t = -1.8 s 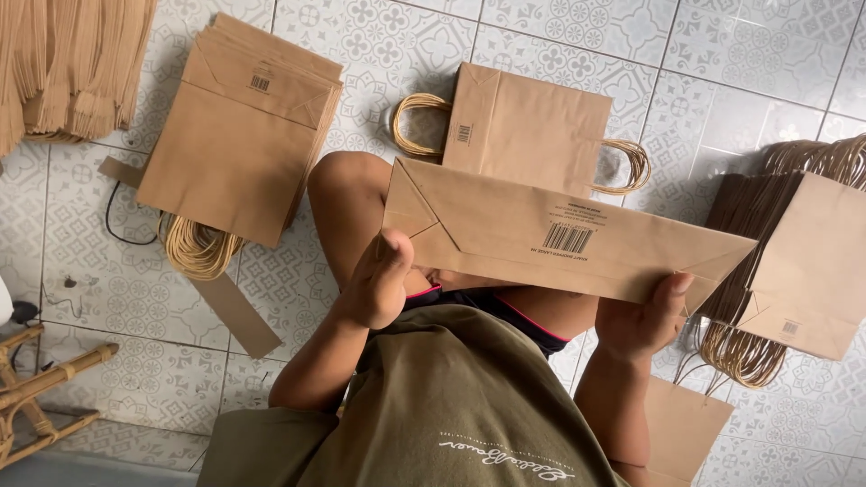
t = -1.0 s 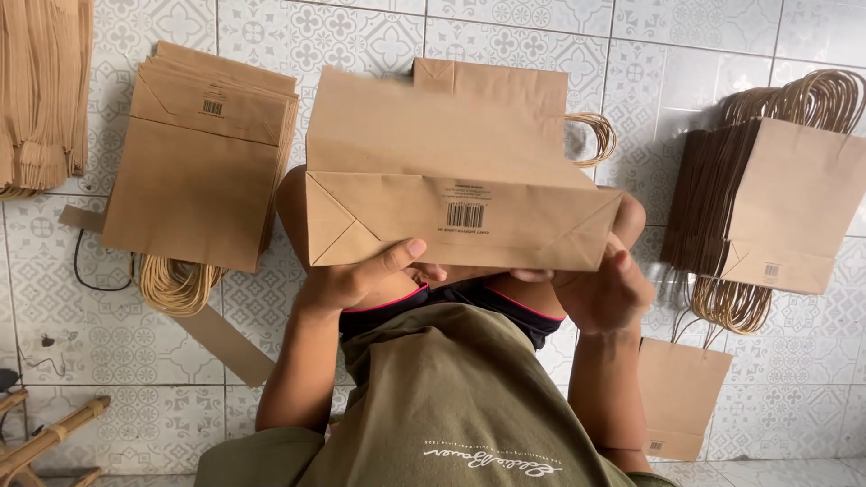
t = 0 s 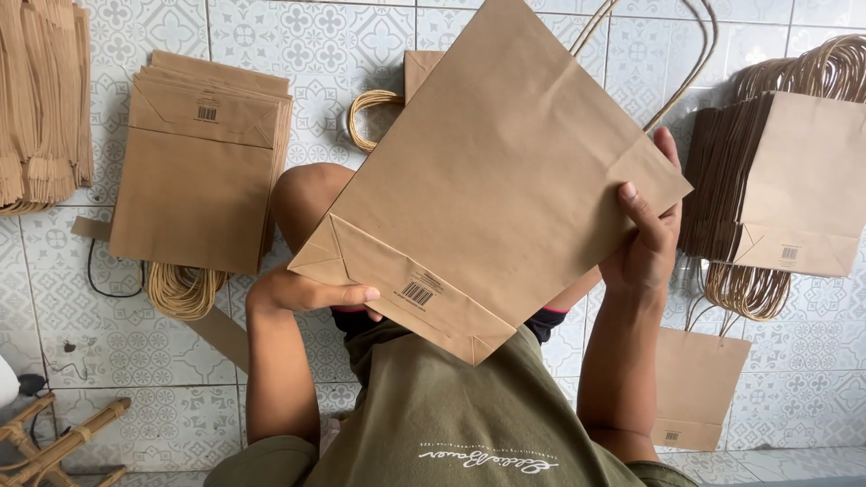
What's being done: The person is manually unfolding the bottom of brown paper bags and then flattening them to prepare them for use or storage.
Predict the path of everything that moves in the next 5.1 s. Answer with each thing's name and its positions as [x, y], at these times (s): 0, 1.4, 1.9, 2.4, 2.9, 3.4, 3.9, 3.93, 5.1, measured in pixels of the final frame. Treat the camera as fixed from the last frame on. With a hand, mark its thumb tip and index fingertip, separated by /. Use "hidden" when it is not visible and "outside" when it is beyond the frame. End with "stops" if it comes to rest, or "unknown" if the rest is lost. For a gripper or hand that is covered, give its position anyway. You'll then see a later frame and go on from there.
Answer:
brown paper bag with handles: [494, 183] [475, 112] [478, 114] [478, 129] [474, 132] [478, 138] [477, 133] [476, 133] [464, 86]
stack of brown paper bags: [419, 74] [419, 74] [419, 74] [419, 74] [419, 74] [489, 86] [482, 94] [481, 95] [464, 78]
left hand: [376, 300]/[378, 305] [406, 115]/[387, 85] [405, 125]/[394, 93] [403, 131]/[397, 98] [408, 134]/[392, 98] [410, 128]/[384, 133] [418, 133]/[407, 141] [418, 132]/[407, 139] [400, 81]/[377, 72]
right hand: [625, 182]/[667, 138] [542, 133]/[559, 156] [539, 118]/[568, 149] [541, 125]/[569, 123] [525, 129]/[555, 125] [520, 122]/[551, 128] [515, 118]/[543, 123] [514, 116]/[542, 123] [524, 75]/[554, 82]

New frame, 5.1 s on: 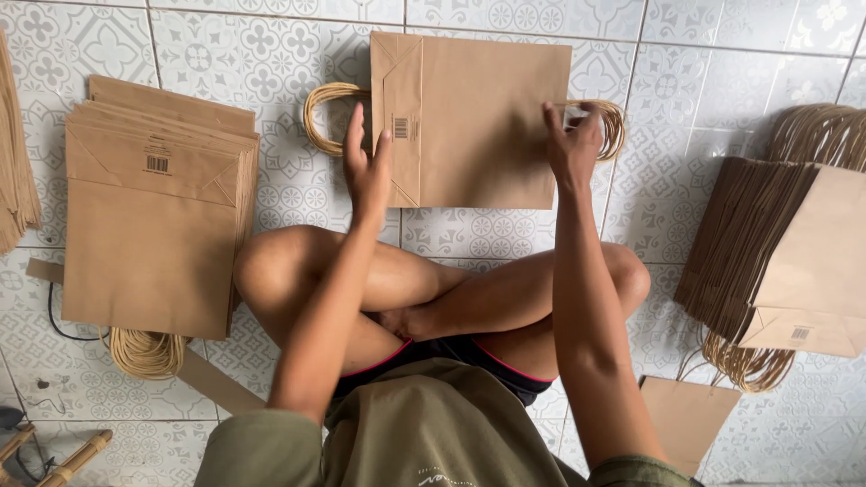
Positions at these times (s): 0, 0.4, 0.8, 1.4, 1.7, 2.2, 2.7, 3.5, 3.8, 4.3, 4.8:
left hand: [388, 130]/[360, 107] [374, 196]/[404, 208] [373, 193]/[405, 191] [367, 175]/[334, 162] [380, 106]/[359, 111] [408, 111]/[386, 129] [403, 109]/[382, 124] [402, 107]/[379, 120] [393, 110]/[361, 108] [129, 358]/[133, 336] [221, 382]/[223, 367]
right hand: [545, 102]/[581, 106] [449, 33]/outside [376, 66]/[400, 30] [483, 64]/[508, 35] [574, 115]/[577, 126] [542, 114]/[561, 132] [546, 111]/[561, 130] [559, 108]/[556, 131] [557, 106]/[561, 120] [396, 134]/[406, 144] [229, 230]/[225, 196]

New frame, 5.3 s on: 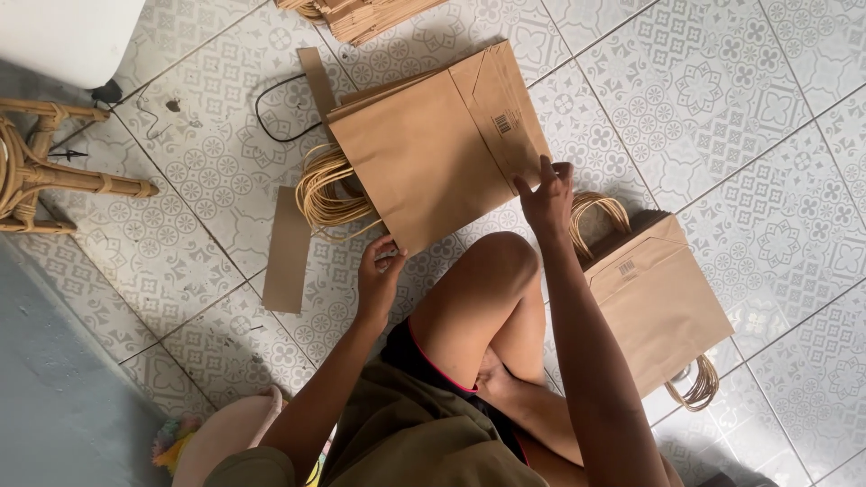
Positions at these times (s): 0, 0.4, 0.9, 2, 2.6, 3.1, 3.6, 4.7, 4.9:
brown paper bag with handles: [436, 152] [439, 149] [434, 152] outside [715, 479] [710, 457] [688, 471] [695, 431] [729, 416]
left hand: [405, 247]/[392, 236] [414, 247]/[402, 238] [412, 245]/[399, 233] outside outside outside [689, 480]/[725, 439] outside/[740, 466] outside/[705, 460]
right hand: [516, 180]/[541, 158] [509, 184]/[538, 153] [523, 168]/[537, 158] outside outside outside outside outside outside

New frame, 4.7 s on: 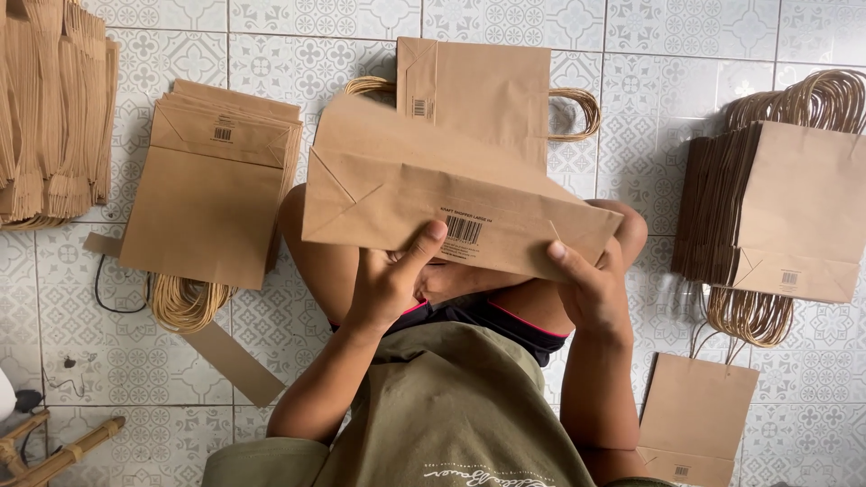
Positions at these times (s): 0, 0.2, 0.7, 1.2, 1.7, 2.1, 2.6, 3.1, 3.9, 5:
brown paper bag with handles: [453, 189] [469, 152] [508, 192] [494, 179] [478, 225] [488, 252] [495, 239] [534, 167] [497, 138] [432, 118]
left hand: [449, 237]/[422, 187] [451, 253]/[434, 206] [382, 246]/[390, 223] [405, 256]/[382, 185] [400, 235]/[385, 199] [399, 234]/[389, 220] [411, 212]/[356, 161] [429, 241]/[442, 232] [416, 229]/[404, 205] [398, 226]/[392, 229]
right hand: [559, 247]/[558, 222] [553, 249]/[569, 205] [567, 270]/[604, 214] [561, 270]/[596, 198] [547, 270]/[573, 213] [559, 262]/[573, 244] [575, 242]/[576, 247] [455, 337]/[442, 222] [585, 197]/[586, 193] [518, 212]/[573, 146]

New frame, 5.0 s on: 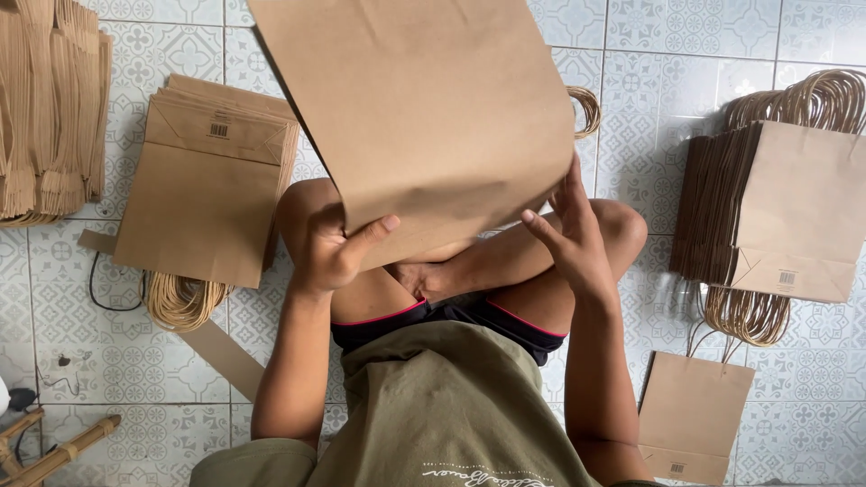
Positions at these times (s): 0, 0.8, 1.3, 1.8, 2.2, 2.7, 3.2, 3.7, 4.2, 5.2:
brown paper bag with handles: [426, 115] [528, 147] [493, 163] [439, 141] [454, 139] [456, 146] [456, 145] [456, 148] [473, 142] [477, 140]
left hand: [392, 225]/[387, 229] [448, 289]/[457, 207] [405, 202]/[385, 174] [384, 132]/[356, 91] [420, 99]/[393, 71] [414, 109]/[393, 75] [405, 107]/[389, 84] [403, 105]/[387, 83] [410, 87]/[389, 71] [412, 85]/[390, 74]
right hand: [514, 210]/[569, 143] [585, 203]/[600, 199] [582, 205]/[599, 207] [548, 149]/[607, 132] [540, 121]/[554, 112] [547, 114]/[563, 110] [521, 84]/[556, 72] [518, 82]/[551, 70] [512, 80]/[550, 61] [508, 74]/[551, 58]

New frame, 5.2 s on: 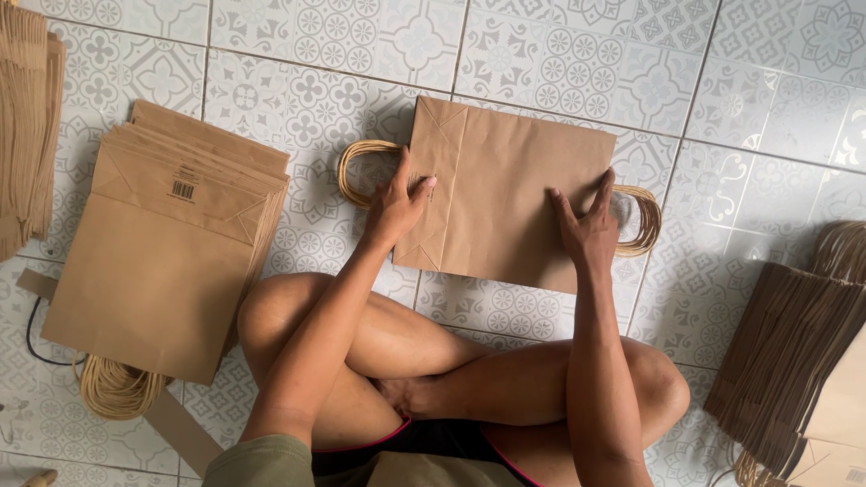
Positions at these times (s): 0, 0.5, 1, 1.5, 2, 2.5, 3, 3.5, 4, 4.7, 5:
brown paper bag with handles: [503, 195] [502, 176] [544, 187] stops
brown paper bag with handles: [157, 260] [157, 260] [157, 260] [171, 296] [172, 310] [70, 366] outside outside outside outside outside
left hand: [432, 179]/[408, 150] [393, 180]/[359, 141] [139, 416]/[125, 395] [187, 418]/[163, 407] [176, 419]/[160, 413] outside outside outside outside outside outside
right hand: [552, 187]/[611, 169] [562, 198]/[626, 171] [352, 261]/[356, 237] [233, 259]/[229, 233] [213, 282]/[216, 260] outside/[243, 422] outside outside outside outside outside

